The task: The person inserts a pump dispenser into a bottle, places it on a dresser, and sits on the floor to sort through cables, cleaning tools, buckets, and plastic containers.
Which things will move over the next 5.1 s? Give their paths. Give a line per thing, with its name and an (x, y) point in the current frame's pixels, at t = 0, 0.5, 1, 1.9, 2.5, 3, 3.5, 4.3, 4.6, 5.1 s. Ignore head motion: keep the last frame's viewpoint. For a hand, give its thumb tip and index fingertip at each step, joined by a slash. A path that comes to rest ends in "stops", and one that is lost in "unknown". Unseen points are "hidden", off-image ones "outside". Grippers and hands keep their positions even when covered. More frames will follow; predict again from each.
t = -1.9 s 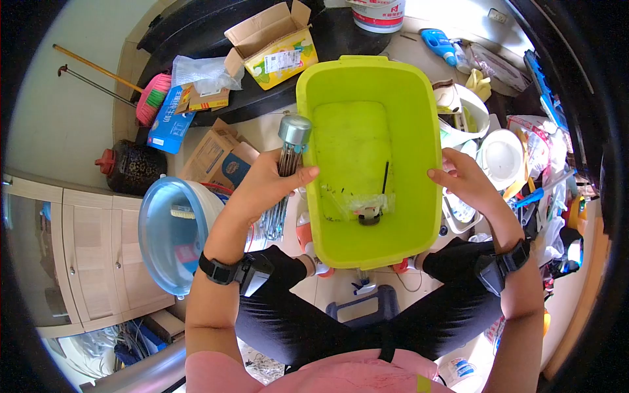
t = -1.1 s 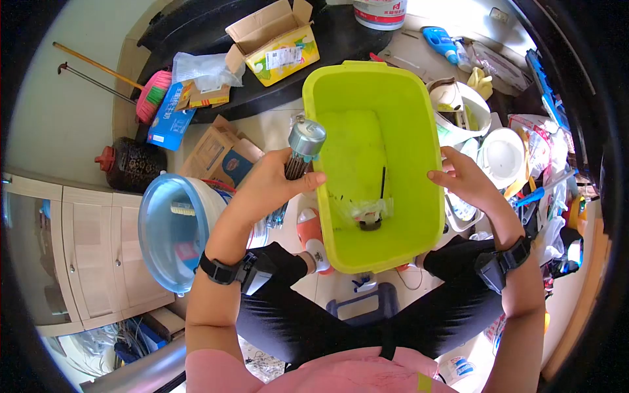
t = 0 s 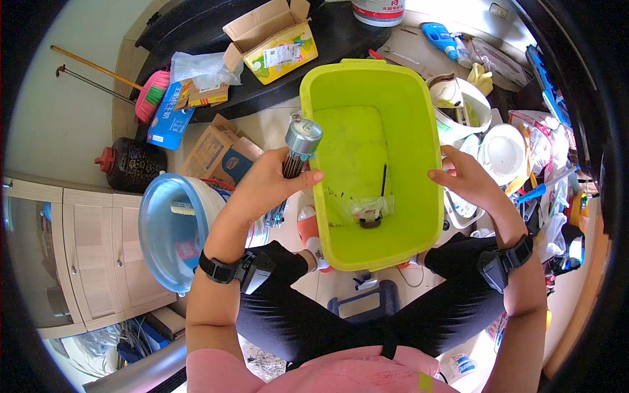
lime green plastic bin: (371, 165) (371, 165) (371, 169) (363, 158) (363, 159) (359, 151) (320, 144) (341, 143) (340, 135) (343, 138)
folded metal umbrella frame with silver handle: (291, 169) (291, 168) (287, 171) (281, 162) (280, 162) (305, 161) (332, 171) (239, 143) (240, 146) (244, 148)
left hand: (322, 173)/(300, 172) (322, 173)/(301, 170) (320, 165)/(313, 163) (316, 153)/(307, 149) (315, 153)/(307, 148) (347, 165)/(331, 154) (352, 181)/(340, 156) (250, 117)/(263, 123) (252, 123)/(261, 128) (262, 127)/(265, 132)
right hand: (432, 173)/(434, 150) (433, 171)/(433, 155) (433, 171)/(435, 152) (435, 164)/(435, 142) (434, 165)/(435, 141) (432, 157)/(435, 116) (429, 162)/(428, 129) (434, 159)/(434, 128) (435, 159)/(433, 130) (434, 163)/(431, 132)

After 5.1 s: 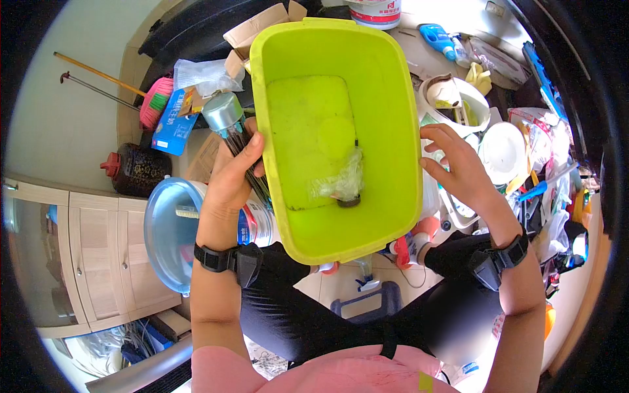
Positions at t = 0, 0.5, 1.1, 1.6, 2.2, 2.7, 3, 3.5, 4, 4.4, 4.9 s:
lime green plastic bin: (335, 140) (374, 140) (398, 104) (428, 122) (262, 43) (228, 109) (251, 90) (288, 107) (320, 76) (390, 46) (347, 27)
folded metal umbrella frame with silver handle: (243, 150) (282, 153) (332, 242) (355, 244) (280, 157) (181, 149) (209, 141) (234, 144) (231, 125) (216, 135) (246, 110)
crumpled clear plastic wrapper: (339, 182) (359, 187) hidden hidden (431, 130) (445, 171) hidden hidden hidden hidden hidden
left hand: (259, 130)/(263, 136) (326, 137)/(309, 122) (366, 210)/(344, 207) (378, 239)/(376, 235) (294, 142)/(283, 139) (180, 107)/(180, 105) (198, 98)/(201, 100) (229, 100)/(233, 106) (220, 78)/(245, 89) (158, 103)/(192, 84) (270, 79)/(272, 92)
right hand: (427, 161)/(423, 132) (378, 189)/(367, 154) (355, 156)/(351, 132) (366, 157)/(359, 137) (402, 167)/(400, 143) (445, 191)/(447, 167) (434, 166)/(437, 143) (417, 127)/(415, 121) (413, 106)/(407, 93) (453, 98)/(448, 86) (439, 86)/(436, 72)

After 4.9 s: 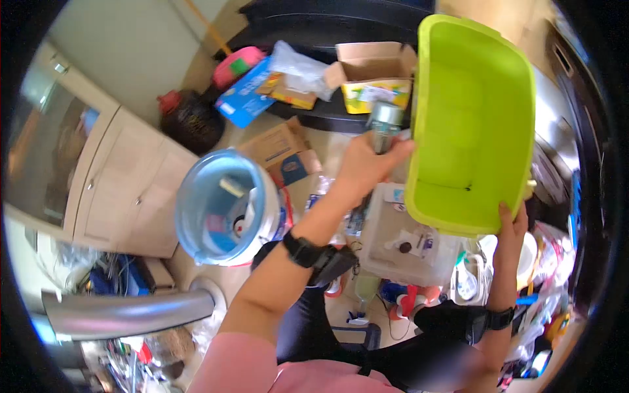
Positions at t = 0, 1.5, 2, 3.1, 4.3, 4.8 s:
lime green plastic bin: (470, 126) (192, 260) (207, 278) stops
folded metal umbrella frame with silver handle: (375, 152) (183, 280) hidden (366, 207) stops
clear plastic storage bin: (408, 241) (408, 241) (408, 241) (413, 203) stops
clear bottle with red label: hidden hidden (409, 178) (409, 178) (418, 188) (412, 197)
left hand: (411, 144)/(399, 148) (205, 280)/(196, 268) (254, 318)/(249, 319) (379, 212)/(369, 211) stops
right hand: (505, 202)/(506, 188) (518, 272)/(515, 263) (471, 230)/(471, 228) (399, 242)/(396, 238) (420, 196)/(423, 182) (408, 218)/(406, 203)

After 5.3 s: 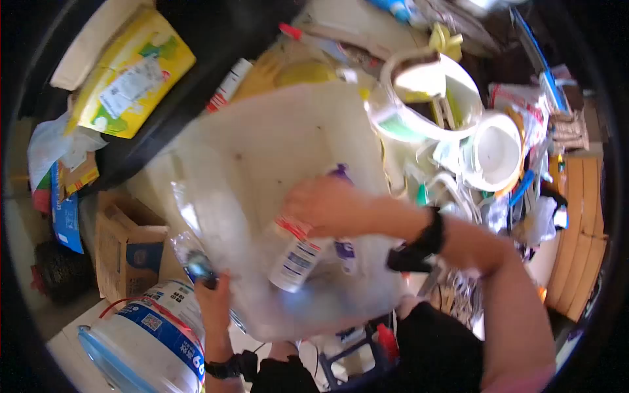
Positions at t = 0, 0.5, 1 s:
folded metal umbrella frame with silver handle: (204, 275) (157, 261) (156, 261)
clear plastic storage bin: (290, 208) (246, 199) (244, 207)
spray bottle with green nozzle: (443, 216) (443, 216) (478, 247)
left hand: (225, 269)/(218, 268) (176, 253)/(176, 249) (176, 251)/(174, 249)
right hand: (314, 232)/(290, 210) (462, 221)/(462, 207) (470, 254)/(469, 248)

